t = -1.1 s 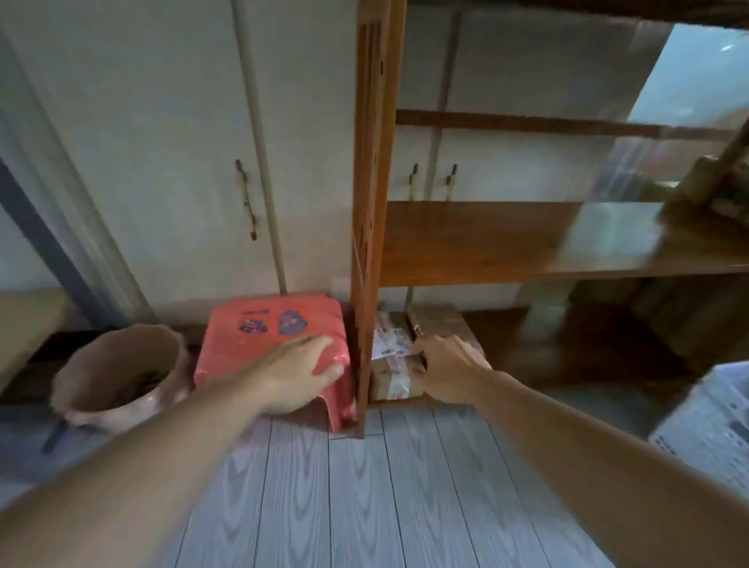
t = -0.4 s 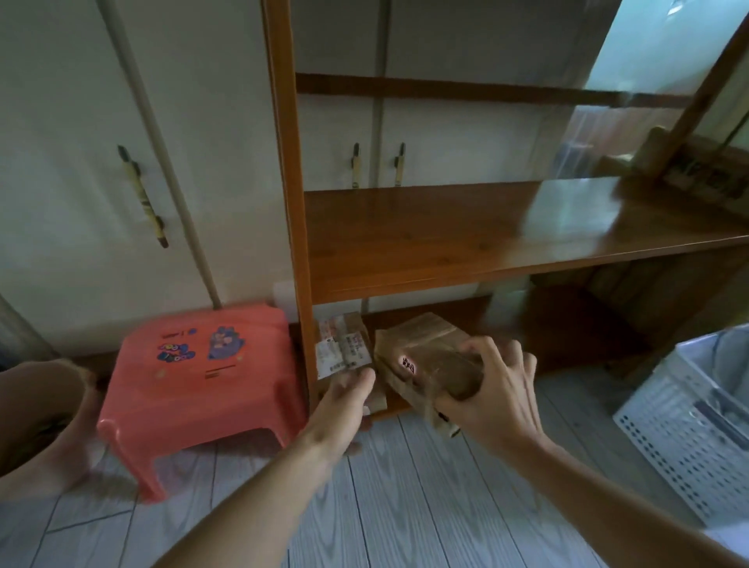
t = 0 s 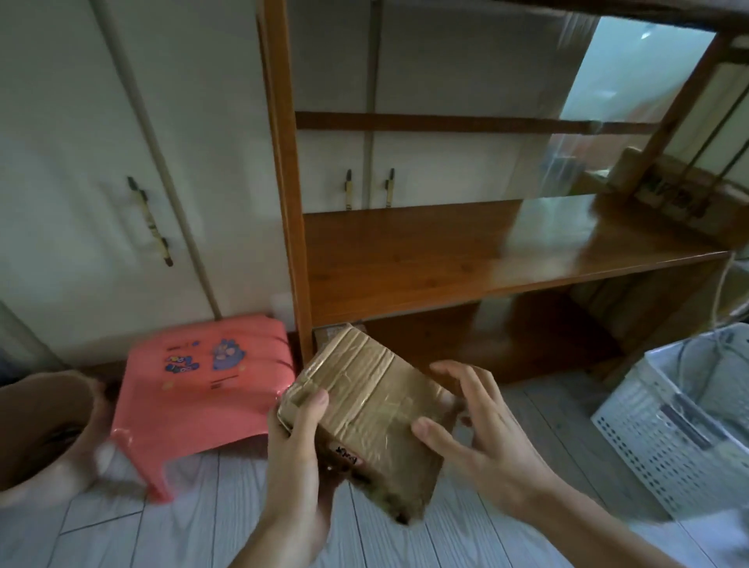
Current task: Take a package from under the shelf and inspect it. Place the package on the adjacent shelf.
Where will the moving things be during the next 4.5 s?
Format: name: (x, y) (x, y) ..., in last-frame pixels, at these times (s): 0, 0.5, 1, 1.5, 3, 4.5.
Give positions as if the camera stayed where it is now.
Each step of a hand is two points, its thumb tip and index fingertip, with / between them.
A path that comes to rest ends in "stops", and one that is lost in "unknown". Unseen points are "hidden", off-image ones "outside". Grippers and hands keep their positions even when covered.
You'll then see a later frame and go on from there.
small crumpled cardboard package: (369, 419) (115, 432) (143, 422) (193, 397) (142, 405) hidden
left hand: (330, 388)/(320, 376) (182, 475)/(143, 399) (158, 462)/(133, 374) (212, 439)/(165, 369) (117, 514)/(88, 456) unknown
right hand: (415, 429)/(423, 370) (233, 389)/(216, 383) (224, 442)/(217, 395) (292, 376)/(277, 371) (208, 401)/(206, 339) unknown

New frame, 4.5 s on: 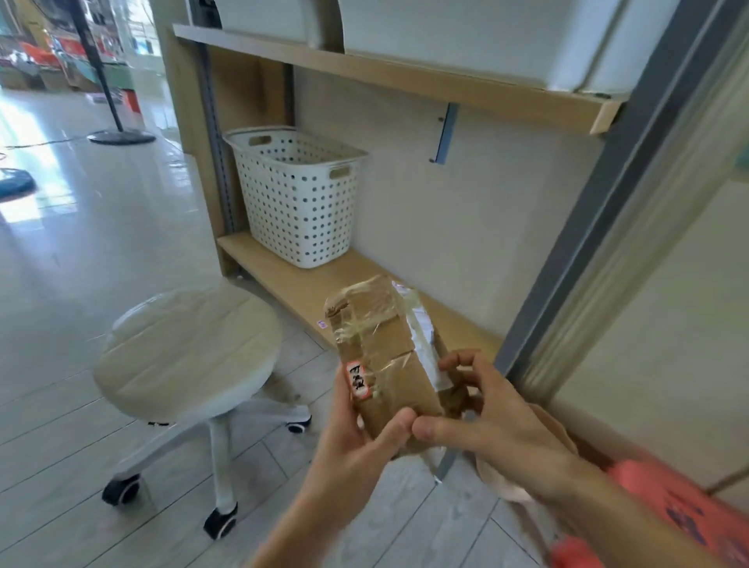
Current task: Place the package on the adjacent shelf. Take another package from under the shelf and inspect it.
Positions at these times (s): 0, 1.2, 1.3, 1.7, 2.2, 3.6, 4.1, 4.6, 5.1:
small crumpled cardboard package: (392, 361) (353, 303) stops
cardboard package with red-printed tape: outside outside outside outside outside (670, 529) (681, 511) (669, 546) (632, 532)
left hand: (419, 411)/(385, 355) (366, 336)/(380, 332) (395, 358)/(408, 356) (576, 521)/(596, 531) outside (734, 561)/(706, 474) (678, 490)/(653, 472) (650, 442)/(648, 462) (635, 478)/(632, 468)
right hand: (414, 434)/(435, 372) (383, 330)/(387, 321) (404, 361)/(406, 349) (614, 546)/(612, 558) outside outside outside outside outside

